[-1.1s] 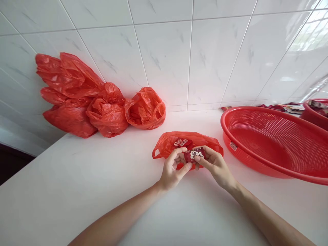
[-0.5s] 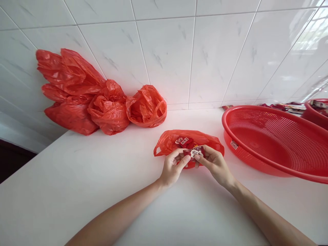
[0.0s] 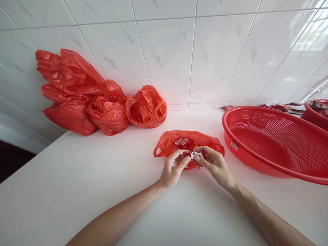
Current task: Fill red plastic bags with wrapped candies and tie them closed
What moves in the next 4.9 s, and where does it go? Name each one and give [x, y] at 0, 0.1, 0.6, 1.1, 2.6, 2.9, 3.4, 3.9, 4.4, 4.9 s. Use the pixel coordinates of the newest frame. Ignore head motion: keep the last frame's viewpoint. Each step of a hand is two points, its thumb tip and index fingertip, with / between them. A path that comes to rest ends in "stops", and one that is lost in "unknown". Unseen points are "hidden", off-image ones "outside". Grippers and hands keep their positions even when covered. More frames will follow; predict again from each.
left hand: [191, 157]/[192, 154] [190, 156]/[191, 152] [189, 159]/[189, 152] [190, 159]/[188, 150] [189, 154]/[188, 145] [190, 156]/[189, 147] [191, 157]/[190, 148] [188, 152]/[190, 151] [187, 151]/[189, 155] [189, 151]/[192, 154]
right hand: [195, 157]/[194, 156] [195, 156]/[193, 152] [196, 157]/[194, 150] [195, 161]/[194, 147] [197, 155]/[193, 149] [198, 155]/[194, 149] [198, 155]/[193, 150] [197, 156]/[192, 152] [199, 154]/[194, 153] [203, 155]/[198, 151]

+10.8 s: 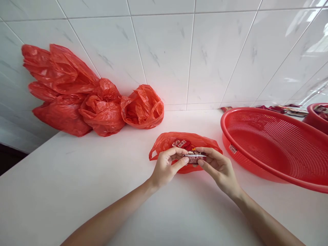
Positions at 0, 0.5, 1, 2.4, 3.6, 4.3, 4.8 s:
red plastic bag: [186, 147] [186, 147] [186, 147] [186, 147] [186, 147] [185, 158] [188, 157]
dark red wrapped candy: [195, 159] [195, 159] [195, 159] [194, 158] [194, 158] [190, 162] [188, 155]
red packet with gold lettering: [193, 148] [193, 148] [193, 148] [193, 148] [193, 148] [196, 154] [204, 150]
left hand: [189, 158]/[188, 156] [189, 159]/[188, 156] [190, 160]/[189, 157] [190, 160]/[190, 159] [178, 158]/[180, 143] [178, 163]/[186, 154] [177, 158]/[183, 149]
right hand: [200, 160]/[196, 150] [199, 160]/[197, 150] [200, 161]/[198, 151] [200, 161]/[197, 162] [199, 152]/[199, 154] [192, 164]/[192, 147] [205, 156]/[202, 148]

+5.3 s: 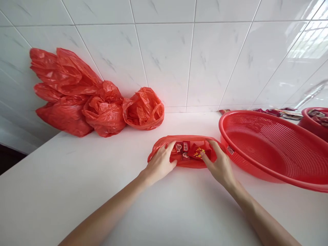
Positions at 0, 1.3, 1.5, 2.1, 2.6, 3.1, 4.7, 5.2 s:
red plastic bag: [186, 152] [186, 156] [186, 157] [191, 156] [193, 154] [194, 159] [191, 145] [192, 160]
red candy packet with white label: [182, 147] hidden hidden hidden [194, 142] [192, 147] hidden hidden
left hand: [173, 160]/[175, 143] [173, 167]/[180, 161] [174, 170]/[182, 166] [185, 156]/[185, 154] [187, 143]/[190, 146] [181, 156]/[183, 150] [164, 125]/[169, 124] [167, 130]/[161, 124]
right hand: [203, 151]/[203, 141] [194, 165]/[183, 156] [190, 168]/[180, 167] [191, 159]/[191, 165] [203, 156]/[197, 156] [205, 148]/[199, 146] [235, 124]/[230, 128] [245, 117]/[240, 127]

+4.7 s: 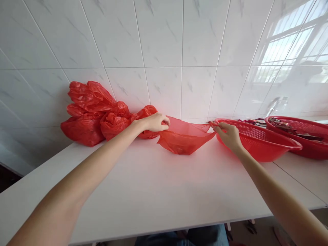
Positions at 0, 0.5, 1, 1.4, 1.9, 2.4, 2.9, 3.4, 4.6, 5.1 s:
red plastic bag: [183, 137] [184, 142] [185, 139] [182, 138] [188, 138] [185, 145] [189, 143] [187, 147] [182, 141] [187, 141]
left hand: [165, 129]/[169, 129] [168, 131]/[163, 128] [160, 108]/[159, 111] [157, 105]/[160, 107] [166, 101]/[165, 104] [191, 106]/[190, 109] [187, 99]/[188, 100] [195, 109]/[190, 117] [174, 97]/[173, 104] [167, 125]/[166, 127]
right hand: [213, 126]/[211, 130] [216, 120]/[215, 127] [218, 114]/[223, 120] [215, 110]/[218, 116] [206, 116]/[204, 106] [195, 120]/[198, 114] [197, 127]/[193, 120] [198, 109]/[199, 117] [199, 117]/[192, 122] [203, 119]/[202, 123]

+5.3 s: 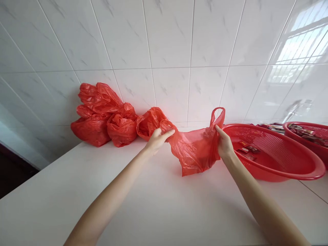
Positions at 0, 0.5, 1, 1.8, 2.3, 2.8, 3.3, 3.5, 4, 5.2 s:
red plastic bag: [196, 150] [197, 145] [193, 140] [194, 152] [191, 154] [189, 155] [189, 155] [188, 155] [186, 155] [183, 152]
left hand: [178, 130]/[174, 132] [177, 116]/[175, 118] [181, 110]/[178, 114] [201, 121]/[200, 124] [198, 129]/[191, 127] [203, 137]/[197, 144] [187, 136]/[185, 137] [189, 133]/[191, 133] [190, 134]/[191, 137] [179, 134]/[181, 135]
right hand: [214, 124]/[210, 130] [216, 119]/[215, 128] [210, 115]/[217, 125] [196, 129]/[202, 133] [196, 141]/[194, 137] [198, 137]/[190, 130] [196, 138]/[192, 141] [195, 141]/[193, 141] [193, 138]/[194, 138] [204, 136]/[205, 138]

